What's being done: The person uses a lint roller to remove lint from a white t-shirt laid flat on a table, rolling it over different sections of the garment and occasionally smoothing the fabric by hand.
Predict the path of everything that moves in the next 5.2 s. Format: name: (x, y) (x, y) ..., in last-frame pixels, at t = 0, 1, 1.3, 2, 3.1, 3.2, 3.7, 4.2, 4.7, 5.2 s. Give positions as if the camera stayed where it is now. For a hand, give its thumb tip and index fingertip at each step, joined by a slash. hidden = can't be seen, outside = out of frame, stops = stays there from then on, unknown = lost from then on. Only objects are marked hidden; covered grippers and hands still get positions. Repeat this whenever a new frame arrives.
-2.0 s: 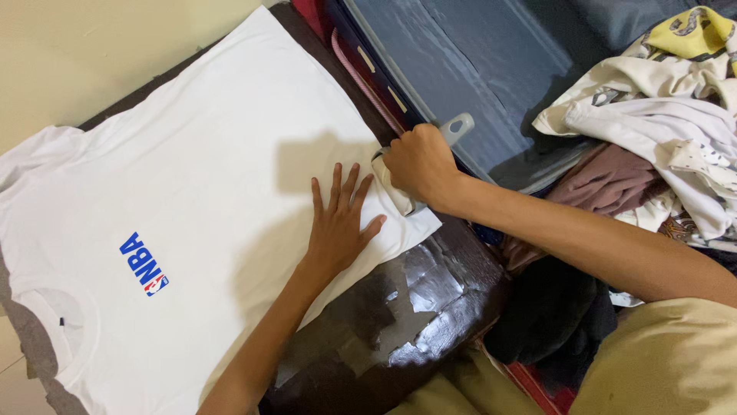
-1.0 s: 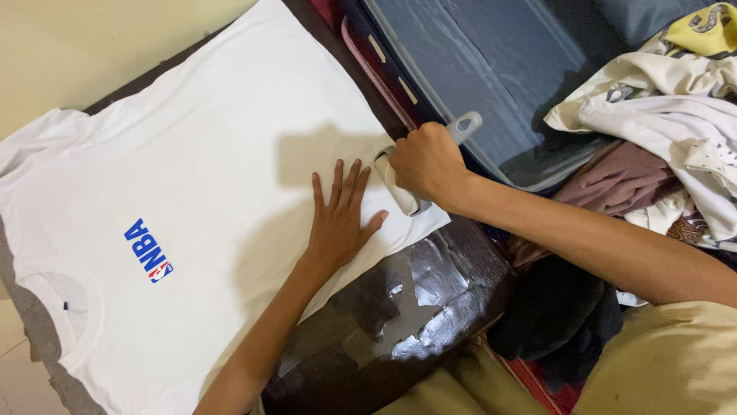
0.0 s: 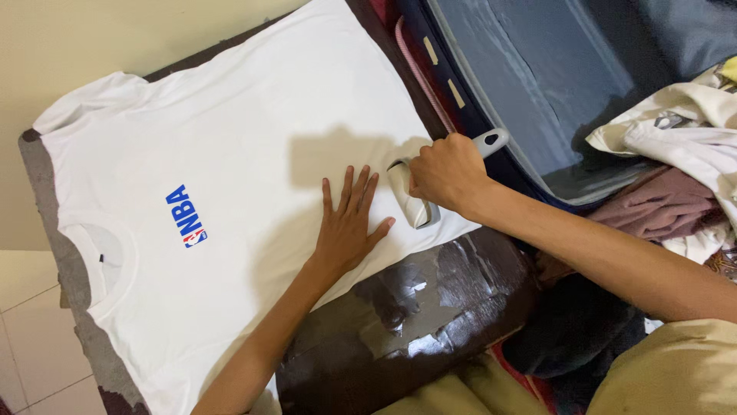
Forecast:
lint roller with gray handle: (413, 194) (399, 197) (389, 201) (388, 199) (372, 211) (373, 208) (370, 211) (398, 196) (380, 203) (421, 164)
left hand: (392, 221)/(373, 175) (385, 225)/(362, 176) (380, 226)/(357, 180) (373, 231)/(346, 179) (357, 241)/(335, 191) (359, 240)/(338, 190) (358, 237)/(336, 192) (378, 230)/(359, 181) (345, 241)/(324, 195) (343, 241)/(322, 197)
right hand: (426, 180)/(441, 185) (404, 179)/(429, 181) (394, 189)/(419, 188) (393, 185)/(419, 183) (376, 194)/(406, 198) (377, 191)/(406, 194) (375, 194)/(401, 195) (398, 177)/(431, 176) (385, 187)/(415, 189) (421, 157)/(451, 152)

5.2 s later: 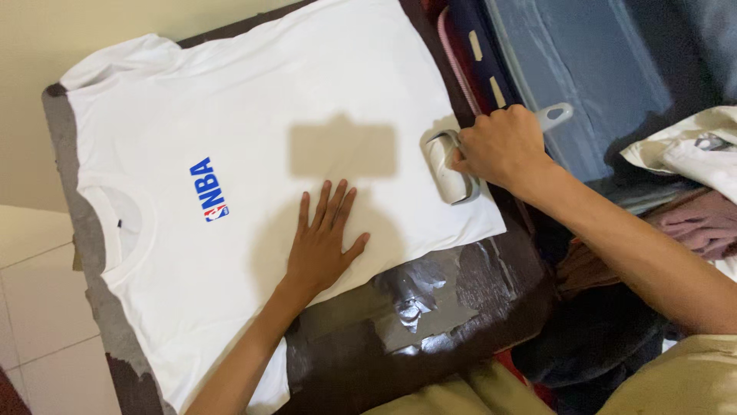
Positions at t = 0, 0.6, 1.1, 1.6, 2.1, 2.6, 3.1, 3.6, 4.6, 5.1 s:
lint roller with gray handle: (453, 166) (406, 189) (371, 201) (345, 208) (347, 207) (356, 201) (333, 213) (366, 206) (347, 208) (311, 217)
left hand: (367, 236)/(350, 189) (362, 237)/(342, 188) (335, 238)/(312, 192) (313, 231)/(292, 191) (310, 236)/(291, 193) (313, 235)/(294, 193) (305, 231)/(295, 192) (338, 230)/(331, 190) (318, 240)/(302, 197) (292, 244)/(272, 202)
right hand: (454, 158)/(485, 156) (412, 175)/(438, 176) (373, 187)/(405, 189) (348, 197)/(378, 196) (350, 190)/(381, 193) (360, 184)/(391, 188) (339, 197)/(369, 202) (371, 190)/(402, 194) (352, 195)/(383, 197) (312, 204)/(342, 203)

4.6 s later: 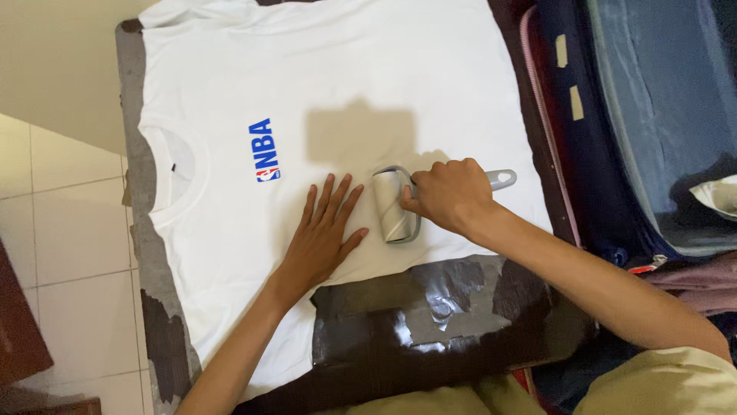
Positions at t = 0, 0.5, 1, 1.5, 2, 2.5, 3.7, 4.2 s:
lint roller with gray handle: (398, 204) (362, 206) (335, 211) (294, 220) (286, 220) (290, 218) (272, 223) (240, 226)
left hand: (365, 231)/(358, 186) (338, 230)/(326, 185) (306, 229)/(293, 187) (269, 228)/(257, 189) (259, 230)/(251, 189) (266, 228)/(263, 186) (188, 243)/(184, 207) (175, 245)/(158, 215)
right hand: (407, 191)/(435, 199) (366, 194)/(394, 198) (348, 200)/(368, 202) (300, 207)/(333, 217) (292, 236)/(317, 209) (299, 236)/(322, 206) (282, 241)/(308, 211) (247, 245)/(278, 218)

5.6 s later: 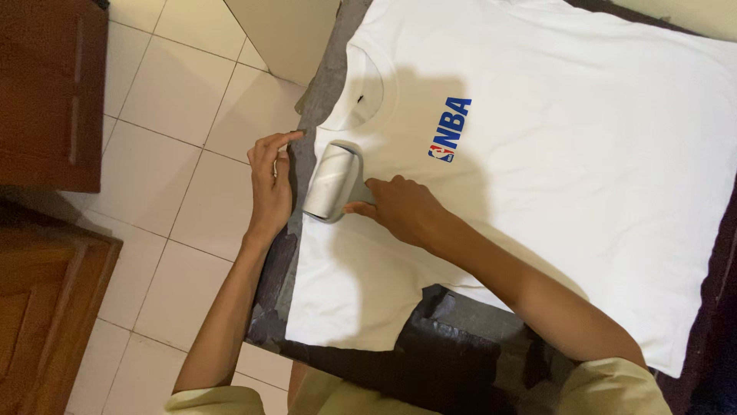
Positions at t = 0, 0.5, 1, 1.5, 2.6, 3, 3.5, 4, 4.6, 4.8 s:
lint roller with gray handle: (340, 183) (336, 166) (338, 166) (347, 168) (328, 160) (357, 168) (408, 191) (433, 197) (477, 206) (479, 207)
left hand: (283, 153)/(301, 136) (283, 156)/(298, 140) (305, 160)/(315, 148) (318, 161)/(315, 149) (299, 154)/(307, 144) (313, 167)/(321, 147) (366, 200)/(375, 174) (397, 216)/(404, 188) (431, 222)/(447, 182) (438, 223)/(456, 182)
right hand: (346, 212)/(381, 202) (348, 194)/(375, 179) (347, 196)/(379, 186) (353, 196)/(388, 186) (338, 188)/(365, 168) (366, 195)/(398, 181) (421, 218)/(450, 204) (449, 225)/(470, 204) (484, 234)/(502, 194) (491, 234)/(513, 204)

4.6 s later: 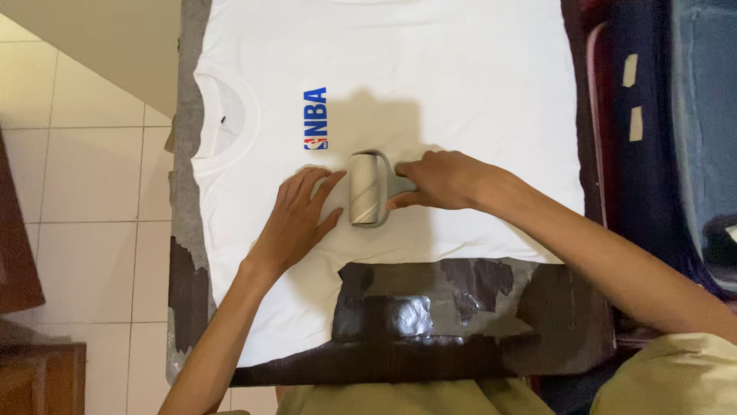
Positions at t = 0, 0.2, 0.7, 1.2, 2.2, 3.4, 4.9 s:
lint roller with gray handle: (375, 188) (376, 188) (392, 191) (440, 197) (520, 206) (631, 201) (616, 242)
left hand: (338, 213)/(340, 173) (345, 212)/(346, 170) (356, 214)/(357, 171) (404, 219)/(409, 173) (471, 232)/(479, 210) (565, 247)/(584, 207) (550, 265)/(564, 212)
right hand: (382, 210)/(398, 172) (388, 209)/(408, 178) (405, 205)/(417, 176) (457, 215)/(466, 187) (536, 224)/(543, 197) (642, 213)/(660, 200) (633, 266)/(658, 250)

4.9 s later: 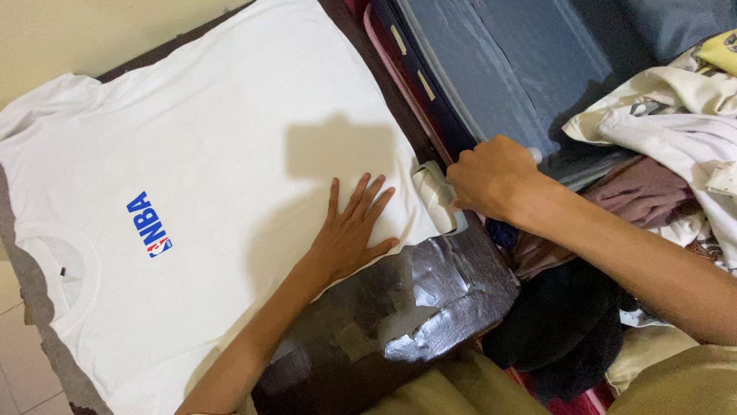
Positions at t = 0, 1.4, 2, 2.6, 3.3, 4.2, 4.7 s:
lint roller with gray handle: (441, 197) (409, 214) (426, 209) (420, 213) (361, 231) (343, 236) (355, 229)
left hand: (399, 242)/(389, 189) (385, 256)/(375, 202) (380, 255)/(374, 210) (387, 256)/(382, 210) (335, 266)/(334, 227) (307, 282)/(294, 239) (327, 277)/(320, 232)
right hand: (460, 212)/(476, 188) (426, 229)/(428, 198) (443, 224)/(451, 202) (441, 226)/(456, 200) (377, 246)/(386, 214) (359, 249)/(379, 226) (372, 242)/(380, 213)

